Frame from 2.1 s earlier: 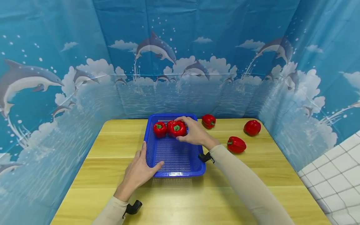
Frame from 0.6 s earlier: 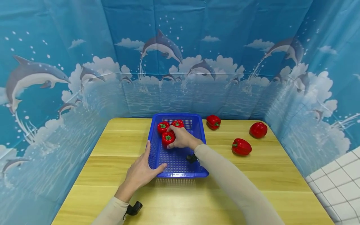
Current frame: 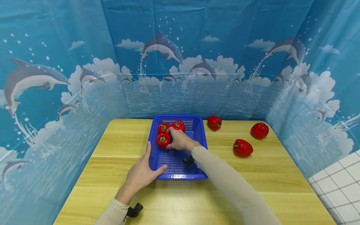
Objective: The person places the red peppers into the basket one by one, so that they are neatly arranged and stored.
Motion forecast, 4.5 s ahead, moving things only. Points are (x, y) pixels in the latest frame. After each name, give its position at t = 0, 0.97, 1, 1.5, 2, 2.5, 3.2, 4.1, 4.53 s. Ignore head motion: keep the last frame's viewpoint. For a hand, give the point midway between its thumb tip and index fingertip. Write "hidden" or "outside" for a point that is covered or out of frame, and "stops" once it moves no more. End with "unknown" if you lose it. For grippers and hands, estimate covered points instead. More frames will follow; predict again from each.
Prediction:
right hand: (172, 140) (176, 138) (176, 138) (182, 136) (191, 136) (199, 137) (213, 139) (234, 144) (239, 146)

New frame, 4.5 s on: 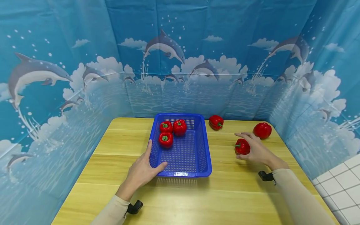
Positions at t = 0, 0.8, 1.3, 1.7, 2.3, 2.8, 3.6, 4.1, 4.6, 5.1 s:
red bell pepper: (243, 147) (243, 147) (241, 145) (239, 145) (234, 143) (229, 143) (222, 140) (219, 138) (212, 132) (205, 125)
right hand: (241, 146) (243, 147) (240, 146) (238, 145) (235, 140) (231, 139) (224, 137) (222, 136) (216, 132) (210, 123)

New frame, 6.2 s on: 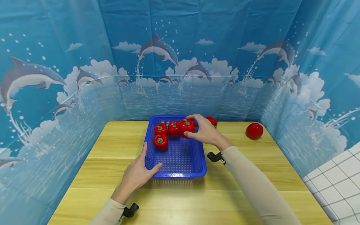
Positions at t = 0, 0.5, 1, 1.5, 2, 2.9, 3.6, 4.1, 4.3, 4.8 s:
red bell pepper: (187, 128) (184, 128) (181, 129) (177, 130) (175, 134) (175, 141) stops
right hand: (190, 126) (188, 125) (185, 126) (181, 128) (180, 133) (180, 140) (180, 140) (183, 133) (185, 130) (195, 121)

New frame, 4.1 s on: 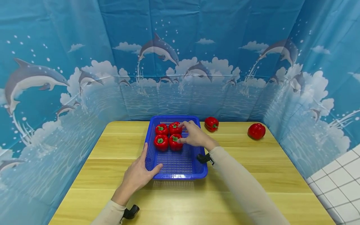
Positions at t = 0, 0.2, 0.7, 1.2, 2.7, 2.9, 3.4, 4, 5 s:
right hand: (183, 134) (186, 131) (195, 122) (211, 117) (218, 121) (218, 123) (218, 124) stops

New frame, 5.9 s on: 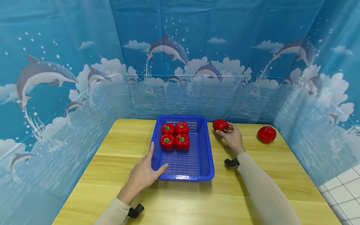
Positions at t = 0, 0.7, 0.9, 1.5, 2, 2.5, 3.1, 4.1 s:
red bell pepper: (220, 126) (219, 120) (218, 121) (216, 123) (213, 125) (210, 126) (205, 128) (195, 131)
right hand: (228, 126) (227, 121) (226, 121) (224, 124) (221, 126) (218, 127) (212, 129) (202, 132)

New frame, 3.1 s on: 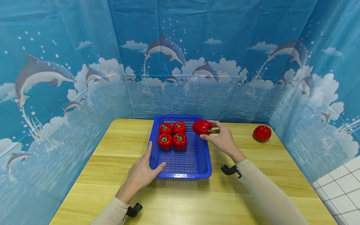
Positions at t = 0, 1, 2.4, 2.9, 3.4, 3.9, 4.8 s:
red bell pepper: (202, 128) (193, 130) (171, 148) (168, 151) (166, 153) (163, 154) (163, 154)
right hand: (209, 128) (199, 131) (176, 149) (174, 152) (171, 153) (171, 150) (193, 138)

